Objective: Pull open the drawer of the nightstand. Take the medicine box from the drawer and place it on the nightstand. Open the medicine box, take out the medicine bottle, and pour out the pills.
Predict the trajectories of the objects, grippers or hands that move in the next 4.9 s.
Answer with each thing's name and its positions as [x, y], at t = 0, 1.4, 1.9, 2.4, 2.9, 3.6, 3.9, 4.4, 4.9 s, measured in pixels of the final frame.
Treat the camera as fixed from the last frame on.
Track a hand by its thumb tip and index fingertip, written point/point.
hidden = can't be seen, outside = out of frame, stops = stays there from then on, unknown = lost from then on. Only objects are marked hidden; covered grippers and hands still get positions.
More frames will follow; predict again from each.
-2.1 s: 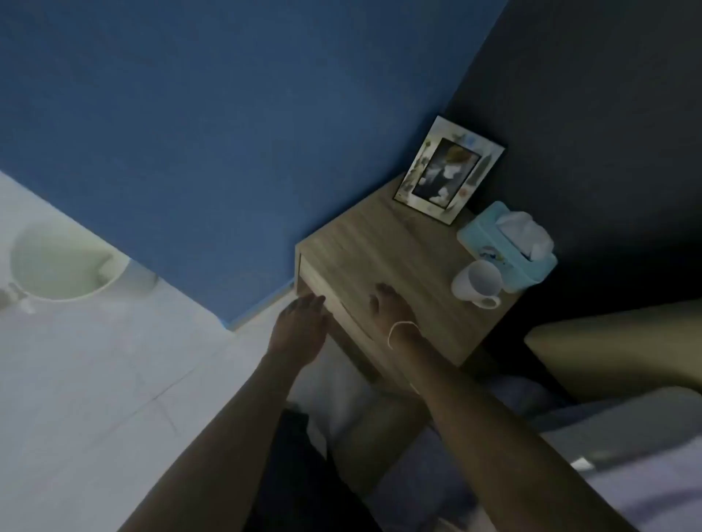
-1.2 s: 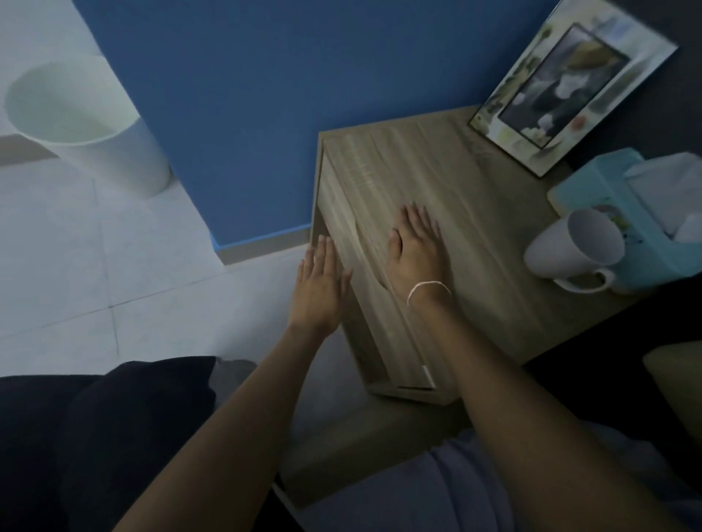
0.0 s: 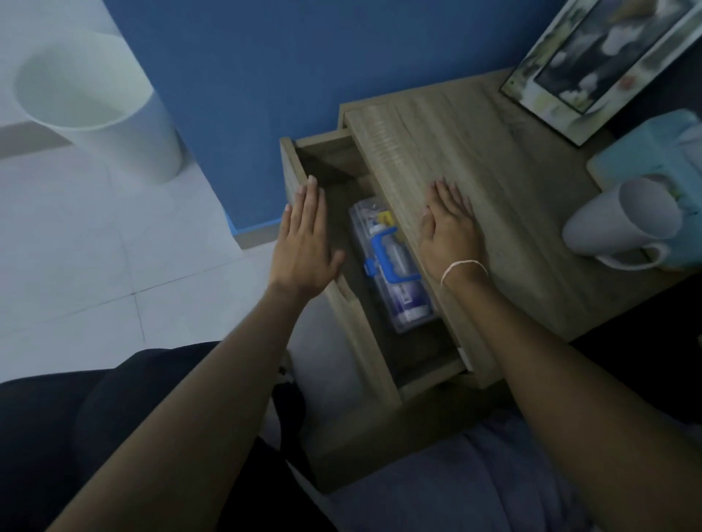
wooden nightstand drawer: [356, 291] [333, 301] stops
clear medicine box with blue handle: [392, 263] [392, 263] [343, 271] [328, 241] [376, 178] [443, 166] [475, 160] [475, 118] [479, 104]
left hand: [341, 247]/[319, 188] [309, 235]/[290, 195] [344, 221]/[325, 210] [327, 170]/[306, 180] [382, 69]/[355, 68] [407, 95]/[387, 85] [420, 126]/[412, 85] [440, 107]/[435, 66] [432, 83]/[424, 49]
right hand: [431, 210]/[434, 181] [336, 277]/[364, 236] [314, 347]/[366, 265] [303, 319]/[361, 230] [363, 247]/[435, 151] [448, 235]/[488, 132] [457, 218]/[511, 151] [471, 168]/[523, 112] [473, 152]/[525, 97]

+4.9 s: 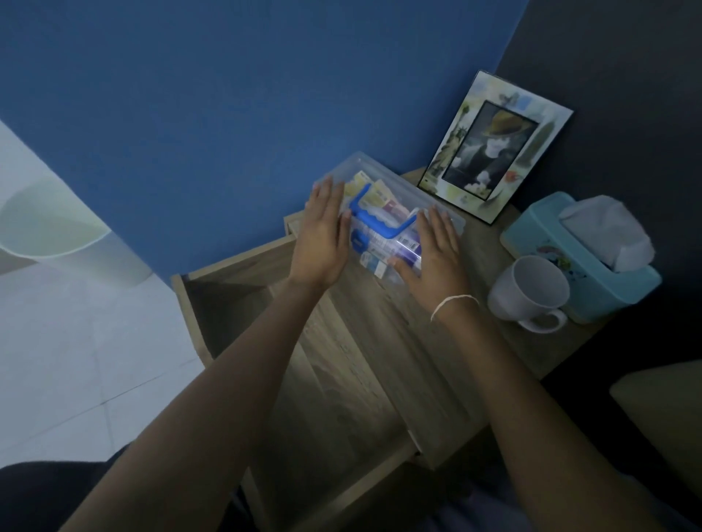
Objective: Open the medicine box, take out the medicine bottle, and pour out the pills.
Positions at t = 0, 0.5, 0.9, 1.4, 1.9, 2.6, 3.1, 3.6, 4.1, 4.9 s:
pink bottle cap: hidden hidden hidden hidden hidden [400, 212] [400, 212] [400, 212] [403, 231] [410, 276]
left hand: [346, 210]/[337, 184] [353, 221]/[352, 236] [349, 234]/[350, 237] [331, 217]/[313, 185] [354, 199]/[328, 166] [352, 214]/[329, 187] [354, 228]/[330, 194] [387, 236]/[385, 202] [400, 214]/[409, 205] [414, 279]/[415, 268]
right hand: [391, 254]/[423, 208] [393, 259]/[422, 207] [392, 262]/[421, 208] [403, 259]/[457, 228] [479, 172]/[488, 163] [446, 198]/[498, 172] [440, 248]/[483, 222] [416, 320]/[435, 298] [415, 320]/[432, 300] [423, 316]/[416, 315]

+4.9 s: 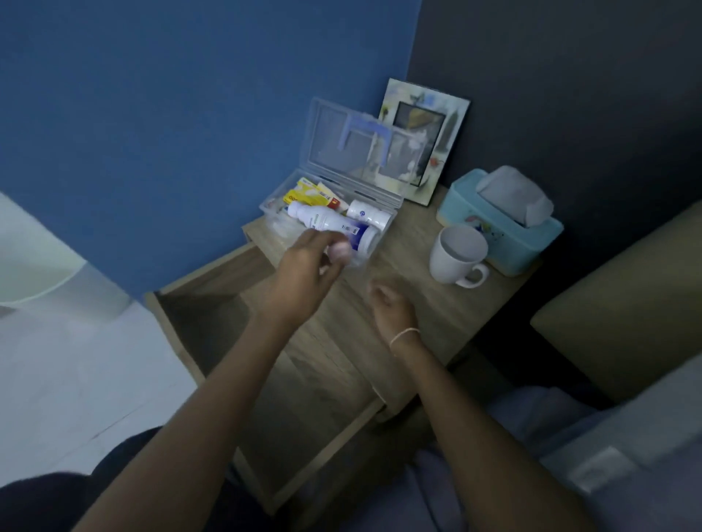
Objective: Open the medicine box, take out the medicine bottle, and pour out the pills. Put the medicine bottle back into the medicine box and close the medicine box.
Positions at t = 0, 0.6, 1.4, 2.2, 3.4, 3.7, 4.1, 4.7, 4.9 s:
small clear pill bottle: [335, 257] [357, 313] [383, 319] [390, 321] [398, 347] stops
pink bottle cap: [342, 251] [362, 306] [386, 310] [375, 294] [374, 337] stops
left hand: [346, 254]/[347, 244] [368, 316]/[370, 289] [380, 319]/[396, 296] [384, 300]/[377, 289] [372, 357]/[371, 334] [370, 363]/[375, 336] [371, 368]/[373, 332] [359, 355]/[357, 317] [354, 330]/[345, 297]
right hand: [370, 290]/[366, 291] [377, 301]/[357, 298] [392, 312]/[377, 312] [402, 320]/[391, 309] [385, 356]/[397, 336] [389, 356]/[396, 338] [396, 361]/[406, 338] [398, 348]/[420, 327] [424, 300]/[449, 281]

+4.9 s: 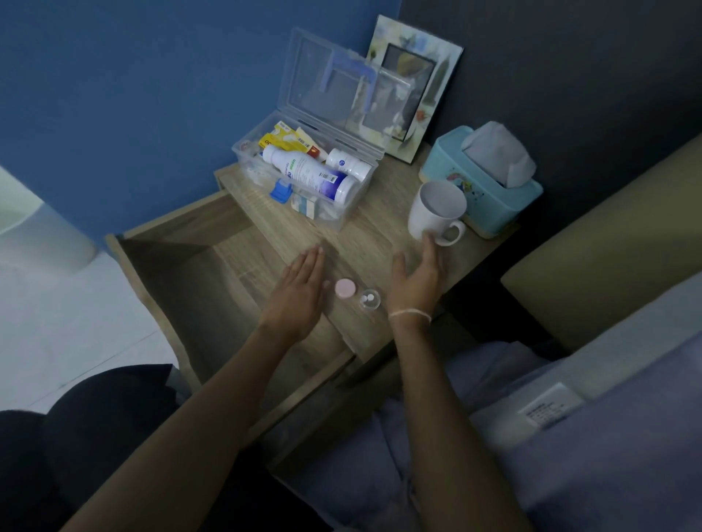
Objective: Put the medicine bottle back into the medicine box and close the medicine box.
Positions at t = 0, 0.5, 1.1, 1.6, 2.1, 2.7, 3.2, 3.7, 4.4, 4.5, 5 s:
white mug: [437, 212] [436, 209] [399, 237] [398, 251] [383, 252] stops
left hand: [327, 279]/[319, 247] [322, 276]/[315, 246] [321, 277]/[314, 247] [321, 278]/[315, 247] [307, 217]/[297, 181] [305, 199]/[298, 164] [262, 190]/[246, 154] [267, 192]/[262, 151] [276, 173]/[274, 178] [278, 170]/[274, 178] [295, 200]/[284, 193]
right hand: [398, 252]/[425, 233] [423, 226]/[447, 229] [392, 256]/[405, 268] [390, 273]/[413, 278] [378, 129]/[420, 110] [365, 91]/[369, 82] [330, 198]/[327, 156] [329, 204]/[324, 159] stops

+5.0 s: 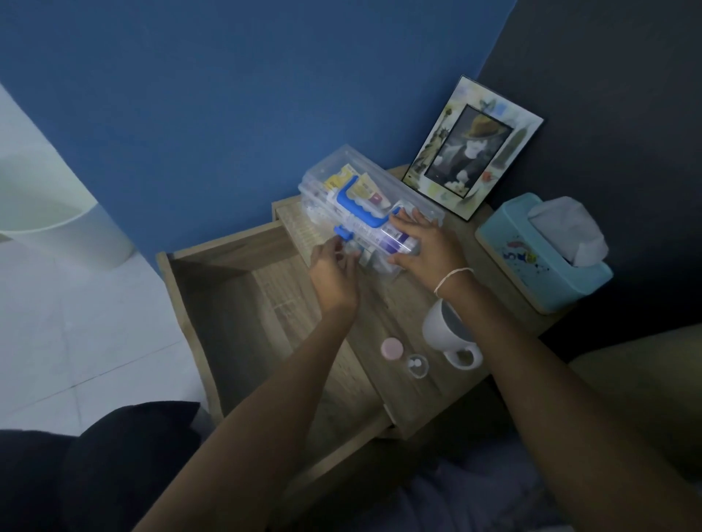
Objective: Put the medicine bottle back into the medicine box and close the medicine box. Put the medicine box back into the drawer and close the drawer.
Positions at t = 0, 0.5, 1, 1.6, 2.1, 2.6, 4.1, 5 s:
wooden nightstand drawer: [280, 356] [280, 356] [280, 356] [280, 356] [280, 356] [280, 356] [280, 356] [265, 359]
clear medicine box with blue handle: [367, 208] [369, 209] [365, 208] [356, 219] [264, 251] [266, 337] [272, 357] [272, 357]
left hand: [356, 249]/[345, 240] [363, 265]/[340, 219] [347, 221]/[310, 198] [350, 217]/[323, 209] [254, 255]/[235, 236] [269, 340]/[233, 331] [244, 330]/[232, 291] [207, 303]/[169, 281]
right hand: [389, 260]/[393, 213] [389, 260]/[393, 214] [403, 202]/[414, 185] [383, 208]/[382, 210] [275, 260]/[291, 241] [271, 352]/[295, 315] [281, 346]/[294, 309] [325, 270]/[327, 245]

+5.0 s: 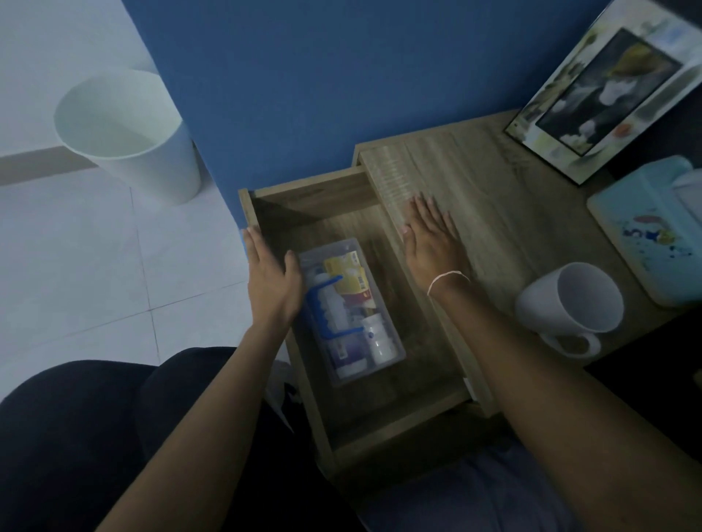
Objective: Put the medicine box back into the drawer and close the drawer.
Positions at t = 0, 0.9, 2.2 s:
wooden nightstand drawer: [346, 313] [390, 298] [401, 293]
left hand: [288, 247]/[253, 220] [366, 263]/[355, 222] [374, 239]/[362, 205]

